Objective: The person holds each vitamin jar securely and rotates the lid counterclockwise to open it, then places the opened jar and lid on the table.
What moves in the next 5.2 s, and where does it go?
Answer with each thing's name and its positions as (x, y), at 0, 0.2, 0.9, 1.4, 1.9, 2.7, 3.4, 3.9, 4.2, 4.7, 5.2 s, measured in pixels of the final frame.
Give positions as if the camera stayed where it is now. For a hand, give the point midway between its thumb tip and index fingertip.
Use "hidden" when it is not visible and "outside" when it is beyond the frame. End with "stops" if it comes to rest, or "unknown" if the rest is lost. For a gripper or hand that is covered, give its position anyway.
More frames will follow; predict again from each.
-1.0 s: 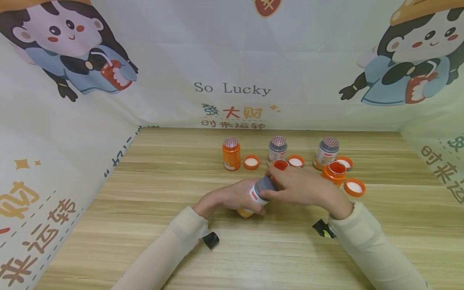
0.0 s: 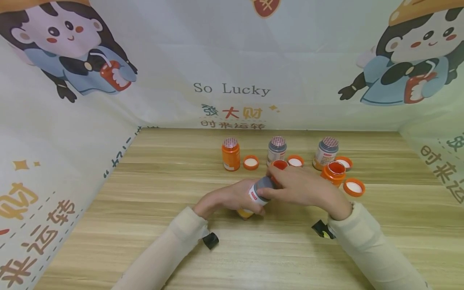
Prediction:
gray vitamin jar with white and yellow label: (253, 200) (253, 200) (253, 200) (253, 199) (253, 200) (251, 197) (230, 187) (226, 182) stops
gray jar lid with orange and white inside: (265, 185) (265, 185) (265, 185) (266, 185) (266, 186) (275, 179) (275, 178) (249, 175) (244, 178) (244, 180) (245, 184)
left hand: (259, 199) (259, 199) (259, 199) (259, 200) (259, 200) (257, 197) (235, 185) (232, 177) (230, 178) stops
right hand: (255, 182) (257, 186) (254, 185) (252, 186) (252, 187) (261, 180) (259, 177) (239, 173) (236, 177) stops

